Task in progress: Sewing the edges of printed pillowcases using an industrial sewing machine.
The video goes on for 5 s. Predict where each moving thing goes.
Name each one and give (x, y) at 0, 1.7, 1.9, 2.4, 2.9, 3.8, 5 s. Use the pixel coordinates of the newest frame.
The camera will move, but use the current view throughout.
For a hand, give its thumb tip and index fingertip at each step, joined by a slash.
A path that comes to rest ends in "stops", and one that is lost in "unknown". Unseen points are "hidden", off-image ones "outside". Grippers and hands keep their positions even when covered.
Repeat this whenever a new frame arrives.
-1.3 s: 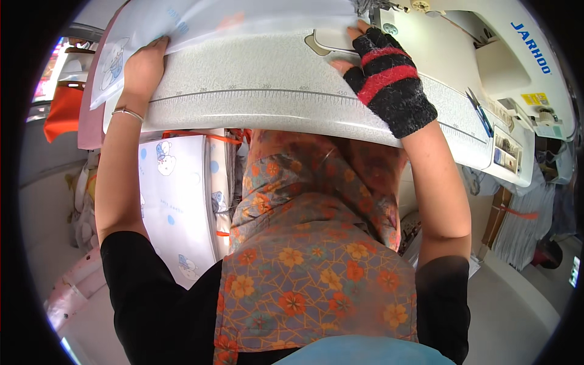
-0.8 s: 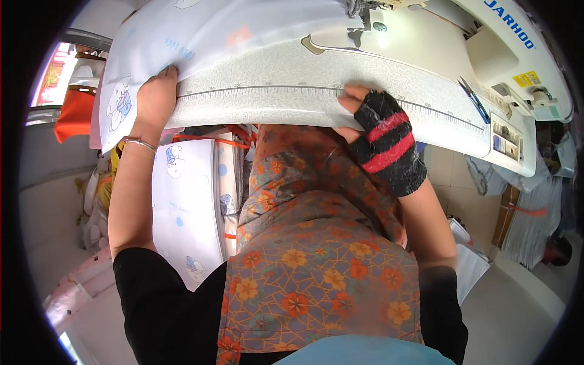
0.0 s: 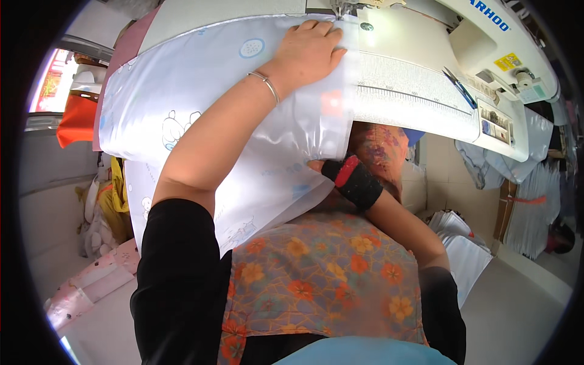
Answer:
pale blue cartoon-print pillowcase: (251, 141) (226, 87) (231, 81) (230, 88) (227, 67) (233, 33) outside
left hand: (340, 51)/(336, 34) (350, 88)/(342, 49) (353, 92)/(344, 54) (350, 85)/(344, 54) (347, 75)/(340, 42) (322, 57)/(338, 44) (262, 15)/(254, 0)
right hand: (309, 158)/(306, 148) (326, 154)/(313, 153) (324, 151)/(311, 154) (337, 135)/(331, 128) (331, 126)/(328, 133) (341, 83)/(338, 58) (350, 54)/(344, 44)

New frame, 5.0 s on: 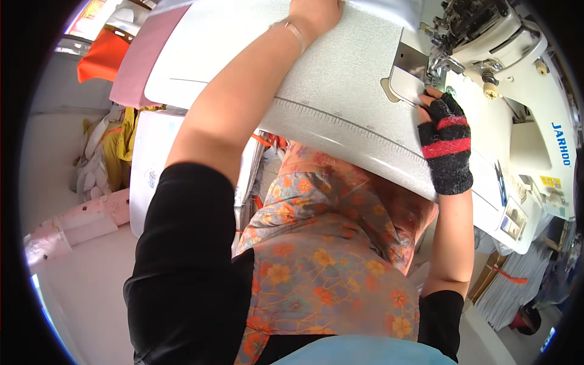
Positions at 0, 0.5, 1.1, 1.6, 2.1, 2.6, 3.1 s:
pale blue cartoon-print pillowcase: (152, 160) (152, 160) (176, 195) (165, 192) (153, 177) (296, 165) (328, 144)
left hand: (345, 22)/(341, 1) (250, 157)/(233, 142) (230, 163)/(224, 155) (183, 157)/(190, 157) (228, 11)/(230, 13) (385, 36)/(375, 25) (379, 20)/(375, 15)
right hand: (422, 110)/(422, 98) (442, 104)/(435, 90) (455, 108)/(448, 92) (451, 107)/(442, 92) (317, 159)/(307, 134) (306, 207)/(302, 195) (362, 180)/(368, 156)

